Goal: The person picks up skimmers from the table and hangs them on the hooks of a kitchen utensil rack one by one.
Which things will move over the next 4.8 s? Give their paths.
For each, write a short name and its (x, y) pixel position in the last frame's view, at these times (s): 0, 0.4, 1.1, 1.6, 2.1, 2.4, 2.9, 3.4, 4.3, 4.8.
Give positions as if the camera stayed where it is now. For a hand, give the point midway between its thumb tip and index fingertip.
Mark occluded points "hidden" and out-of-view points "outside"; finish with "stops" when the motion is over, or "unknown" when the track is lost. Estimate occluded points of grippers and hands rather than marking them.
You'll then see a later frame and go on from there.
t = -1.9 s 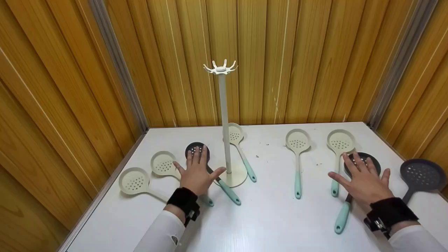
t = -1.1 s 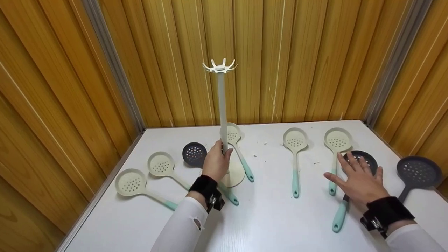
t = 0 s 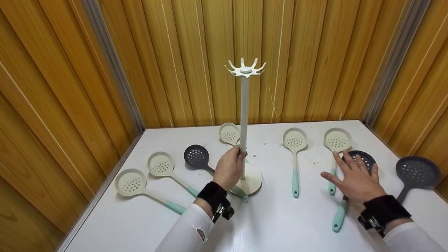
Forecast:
white utensil rack with hooks: (244, 128) (252, 131) (261, 140) (261, 143) (261, 138) stops
cream skimmer with mint handle: (295, 160) (295, 160) (295, 160) (295, 160) (295, 160) (295, 160) (295, 160) (293, 160) (295, 147) (292, 133)
left hand: (249, 155) (256, 161) (265, 170) (267, 172) (268, 168) stops

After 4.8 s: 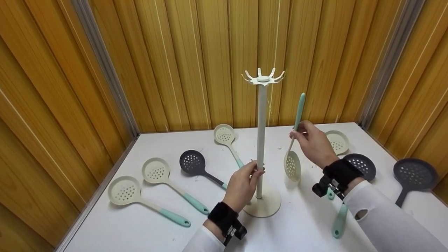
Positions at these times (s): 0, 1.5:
cream skimmer with mint handle: (293, 137) (287, 121)
right hand: (296, 133) (287, 116)

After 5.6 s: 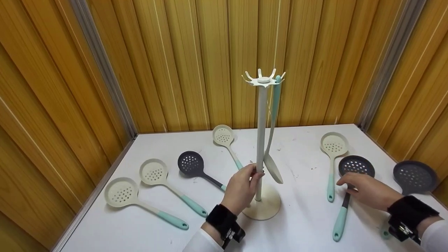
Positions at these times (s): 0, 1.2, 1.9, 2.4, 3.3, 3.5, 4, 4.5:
dark gray skimmer with mint handle: (347, 196) hidden (337, 170) (330, 152) (312, 130) (310, 126) (303, 123) (301, 124)

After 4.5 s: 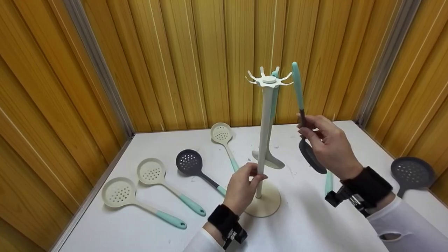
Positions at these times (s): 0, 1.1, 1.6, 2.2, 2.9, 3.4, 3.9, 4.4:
dark gray skimmer with mint handle: (303, 120) (304, 123) (302, 127) (299, 130) (296, 131) (290, 130) (287, 128) (285, 129)
right hand: (302, 127) (300, 131) (296, 134) (292, 138) (288, 139) (285, 139) (282, 139) (282, 141)

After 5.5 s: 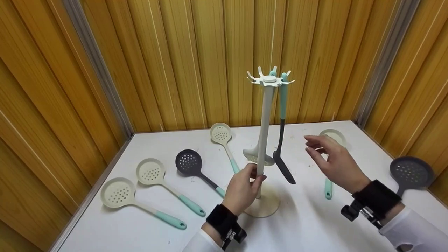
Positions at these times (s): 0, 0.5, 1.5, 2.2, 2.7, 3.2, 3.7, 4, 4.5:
right hand: (310, 147) (326, 160) (332, 170) (333, 172) (335, 173) (336, 173) (336, 173) (336, 173) (333, 171)

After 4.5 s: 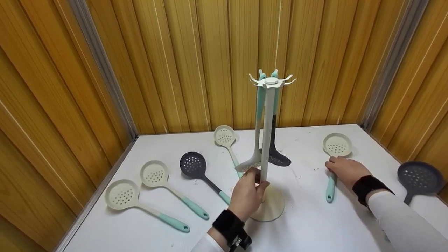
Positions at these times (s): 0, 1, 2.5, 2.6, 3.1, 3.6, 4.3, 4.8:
cream skimmer with mint handle: (334, 166) (328, 145) (301, 131) (299, 132) (297, 133) stops
right hand: (338, 175) (330, 145) (303, 128) (301, 129) (299, 130) stops

